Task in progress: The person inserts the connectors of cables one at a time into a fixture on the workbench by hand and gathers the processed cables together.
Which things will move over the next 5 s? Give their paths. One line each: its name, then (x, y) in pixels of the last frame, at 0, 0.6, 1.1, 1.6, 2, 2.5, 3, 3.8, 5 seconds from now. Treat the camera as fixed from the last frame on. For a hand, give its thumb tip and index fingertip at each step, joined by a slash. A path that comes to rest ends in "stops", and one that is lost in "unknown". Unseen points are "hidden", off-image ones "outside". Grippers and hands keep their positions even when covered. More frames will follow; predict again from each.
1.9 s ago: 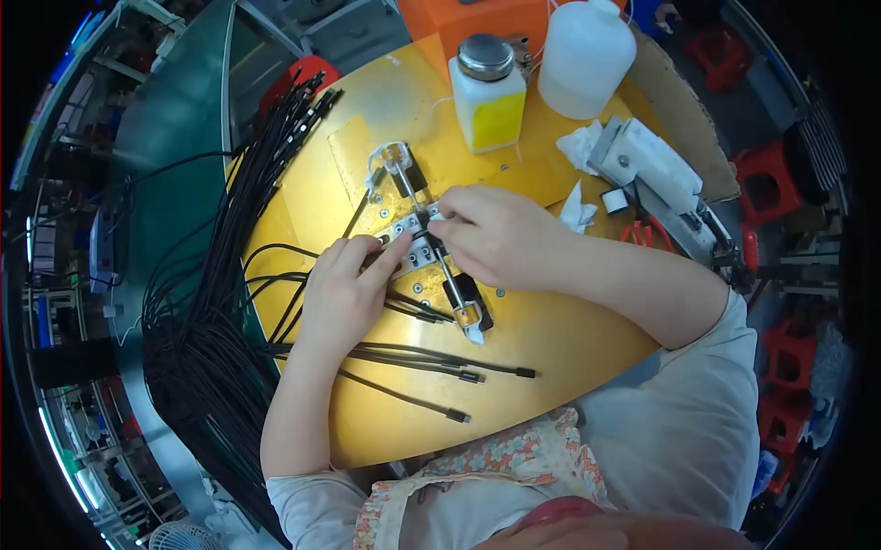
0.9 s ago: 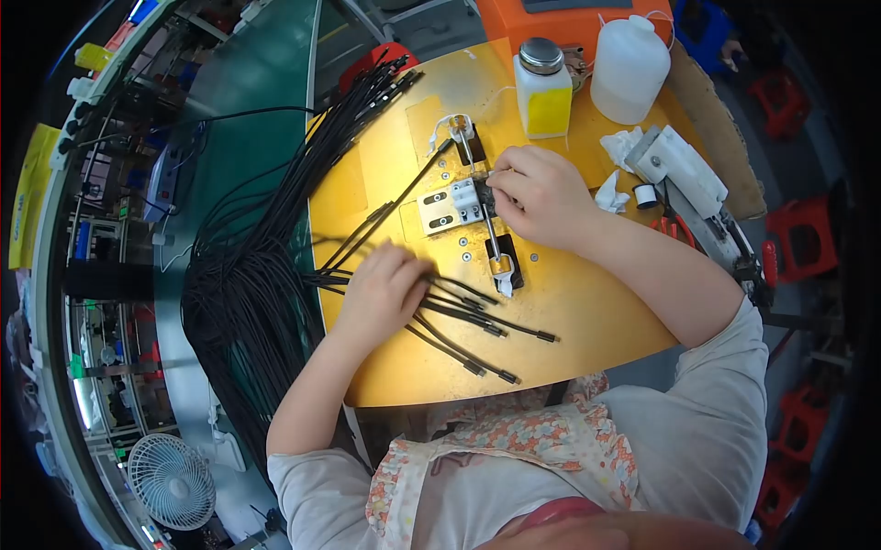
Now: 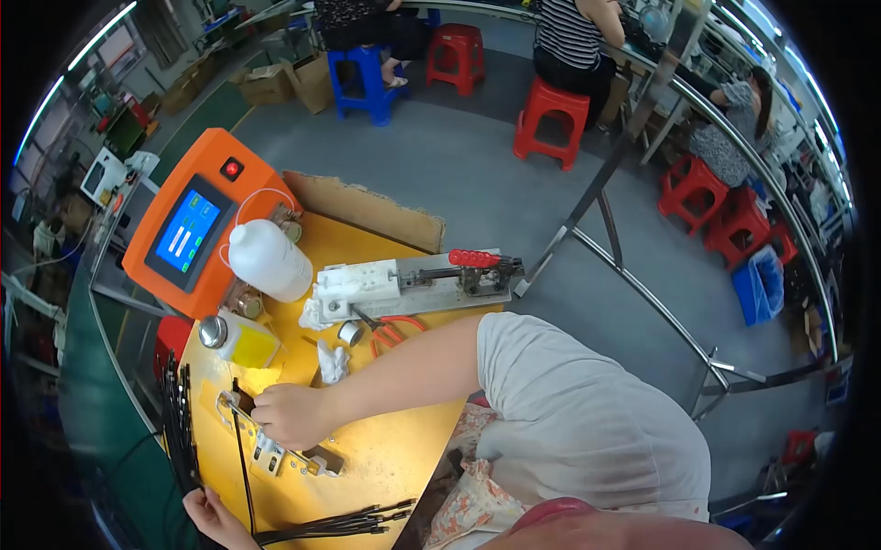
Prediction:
black cable: (242, 461) (232, 444) (240, 467) (255, 505) (262, 469) (258, 465) (277, 473) (273, 439) (260, 455)
black cable: hidden hidden hidden hidden (265, 490) (273, 488) (288, 498) (272, 475) (272, 475)
left hand: (203, 488)/(204, 493) (234, 472)/(223, 467) (182, 484)/(190, 483) (247, 509)/(231, 486) (249, 477)/(245, 461) (259, 478)/(254, 456) (278, 480)/(266, 470) (269, 465)/(262, 442) (260, 474)/(257, 449)
right hand: (286, 443)/(285, 431) (284, 441)/(283, 431) (277, 438)/(283, 431) (276, 439)/(276, 435) (284, 466)/(268, 459) (281, 468)/(276, 461) (287, 474)/(279, 472) (275, 423)/(270, 419) (284, 442)/(285, 429)

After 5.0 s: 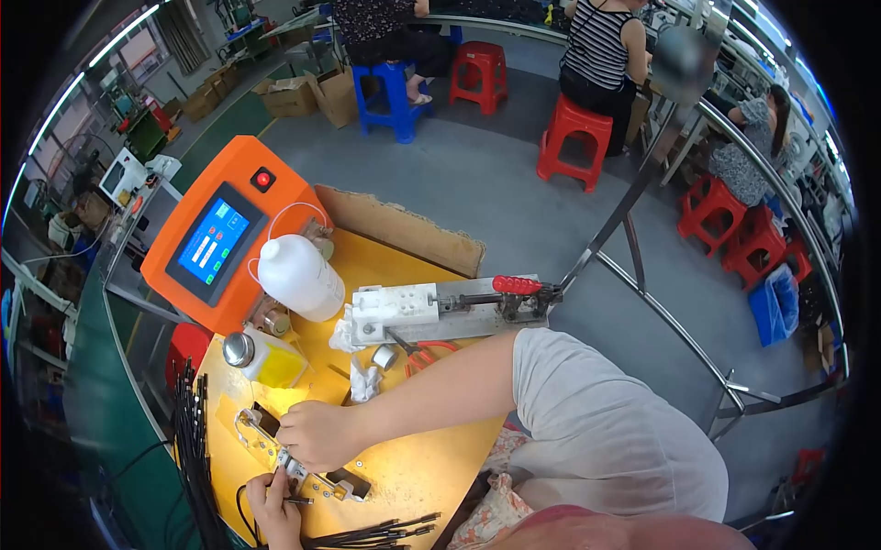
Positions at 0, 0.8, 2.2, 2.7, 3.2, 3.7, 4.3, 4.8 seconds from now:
black cable: (279, 474) (370, 501) stops
black cable: (297, 500) (303, 531) hidden (279, 480) (286, 460) (285, 457) (285, 461) (273, 507)
left hand: (279, 494)/(278, 468) (312, 523)/(319, 517) (308, 519)/(308, 514) (279, 487)/(272, 479) (286, 485)/(282, 465) (288, 485)/(283, 464) (290, 485)/(284, 465) (291, 511)/(277, 496)
right hand: (308, 464)/(310, 451) (332, 534)/(328, 528) (327, 512)/(323, 515) (296, 469)/(289, 466) (297, 445)/(294, 442) (305, 448)/(295, 447) stops

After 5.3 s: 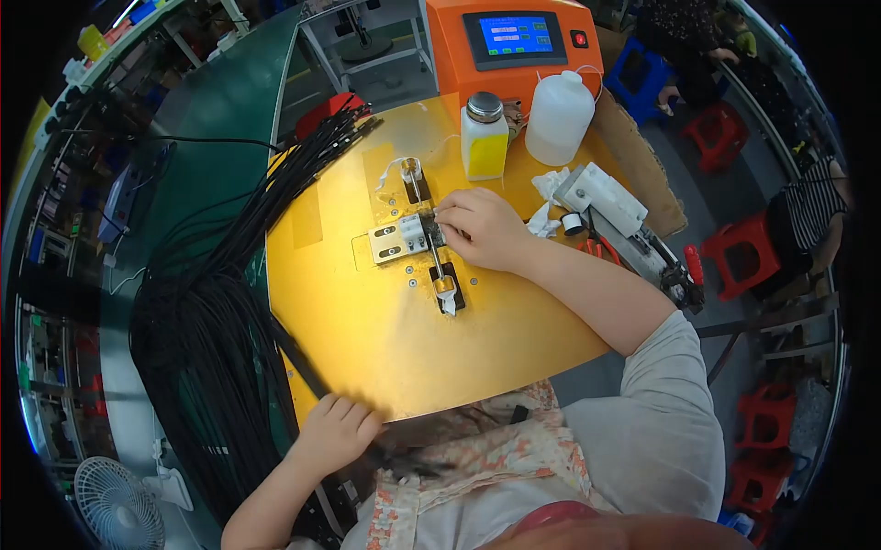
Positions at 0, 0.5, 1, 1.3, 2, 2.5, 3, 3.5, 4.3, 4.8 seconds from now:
large bundle of black cables: (296, 172) (296, 172) (296, 172) (296, 172) (311, 198) (320, 190) (302, 201) (320, 184) stops
small bunch of black cables: (351, 419) (240, 470) (269, 483) hidden hidden hidden hidden hidden hidden hidden
handful of black cables: hidden hidden hidden hidden hidden hidden (242, 180) (341, 230) (365, 254) (350, 271)
left hand: (371, 431)/(369, 421) (233, 491)/(230, 484) (271, 322)/(264, 305) (274, 212)/(251, 179) (286, 228)/(269, 210) (295, 218)/(277, 203) (228, 195)/(225, 188) (358, 239)/(357, 232) (353, 262)/(342, 257) (352, 258)/(370, 244)

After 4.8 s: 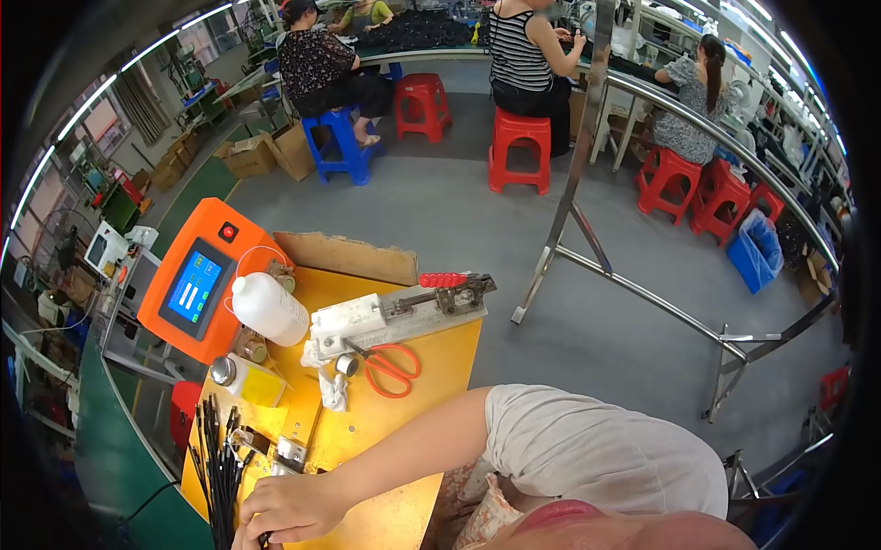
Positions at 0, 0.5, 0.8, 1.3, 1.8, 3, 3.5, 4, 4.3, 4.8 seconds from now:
handful of black cables: (266, 539) (271, 525) (280, 518) (283, 521) (286, 524) (267, 525) (275, 519) (275, 518) (280, 516) (287, 512)
left hand: (264, 527)/(260, 514) (269, 524)/(258, 510) (277, 516)/(264, 500) (281, 513)/(268, 495) (282, 521)/(269, 501) (279, 511)/(265, 489) (291, 509)/(284, 479) (291, 510)/(287, 480) (292, 509)/(286, 482) (288, 517)/(278, 487)
right hand: (277, 542)/(262, 534) (284, 513)/(273, 510) (290, 513)/(292, 505) (290, 515)/(296, 500) (294, 512)/(296, 503) (281, 472)/(276, 468) (285, 455)/(284, 451) (284, 456)/(283, 451) (288, 458)/(288, 455) (294, 466)/(296, 462)

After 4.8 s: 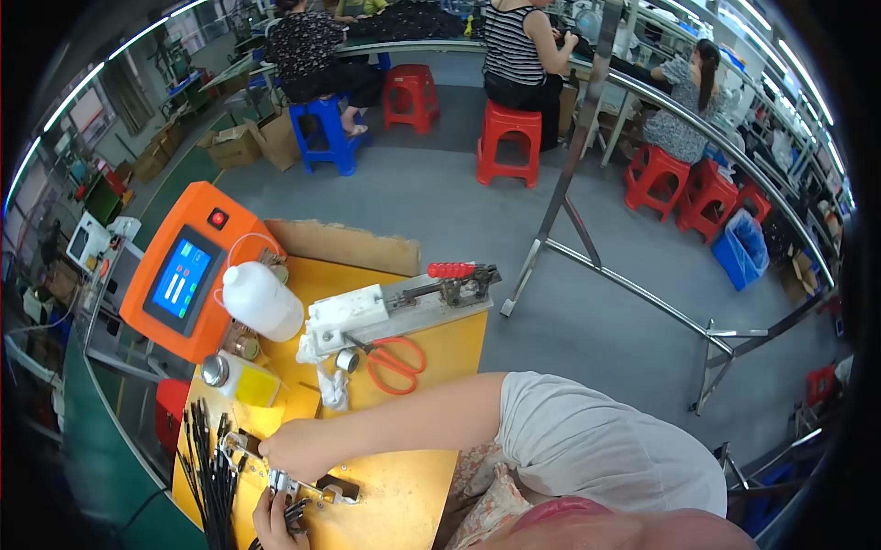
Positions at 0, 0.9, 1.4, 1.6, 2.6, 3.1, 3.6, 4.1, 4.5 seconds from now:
handful of black cables: (289, 520) outside (278, 537) (285, 538) (281, 523) (283, 527) (287, 544) (282, 534) (283, 526)
left hand: (290, 524)/(279, 494) outside/(310, 540) (290, 513)/(273, 500) (298, 516)/(282, 507) (291, 505)/(274, 480) (292, 512)/(274, 483) (296, 524)/(278, 505) (292, 507)/(275, 492) (292, 513)/(276, 480)
right hand: (294, 471)/(296, 466) (315, 528)/(305, 535) (287, 494)/(277, 491) (294, 502)/(285, 498) (298, 460)/(283, 458) (296, 475)/(292, 470) (286, 484)/(278, 484) (284, 478)/(280, 476) (282, 458)/(282, 456)

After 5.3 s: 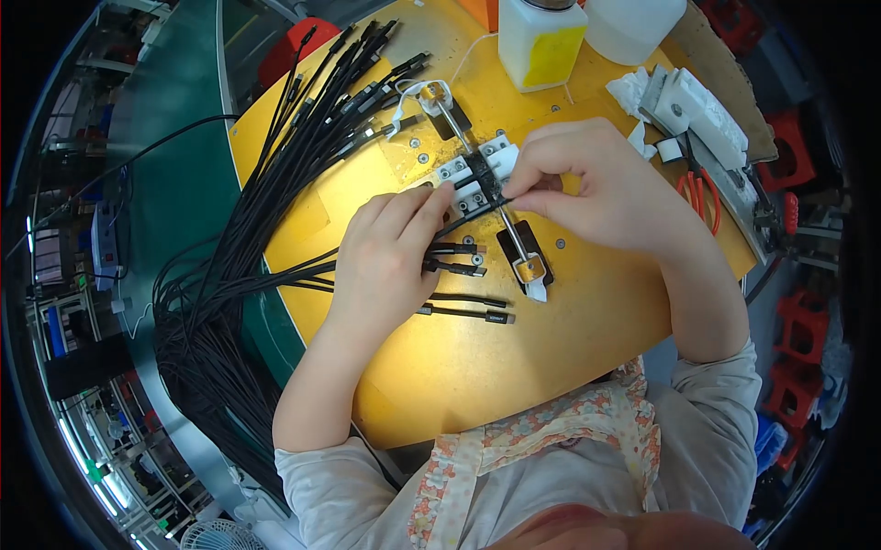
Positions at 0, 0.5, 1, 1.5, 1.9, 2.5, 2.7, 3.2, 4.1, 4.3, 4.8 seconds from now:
handful of black cables: (392, 261) (389, 276) (393, 273) (387, 260) (388, 259) (385, 265) (385, 279) stops
left hand: (420, 253)/(448, 190) (396, 261)/(417, 207) (436, 242)/(451, 208) (413, 238)/(455, 191) (423, 241)/(455, 188) (412, 223)/(441, 184) (416, 255)/(444, 198) (427, 230)/(464, 184) (428, 245)/(447, 192) (414, 251)/(433, 199) (469, 266)/(463, 247)
right hand: (522, 202)/(520, 191) (513, 192)/(504, 177) (512, 206)/(510, 200) (512, 176)/(501, 163) (483, 245)/(476, 235) (512, 190)/(507, 176) (506, 189)/(501, 176) (506, 168)/(503, 163) (521, 224)/(513, 211) (514, 217)/(504, 199) (506, 252)/(508, 236)

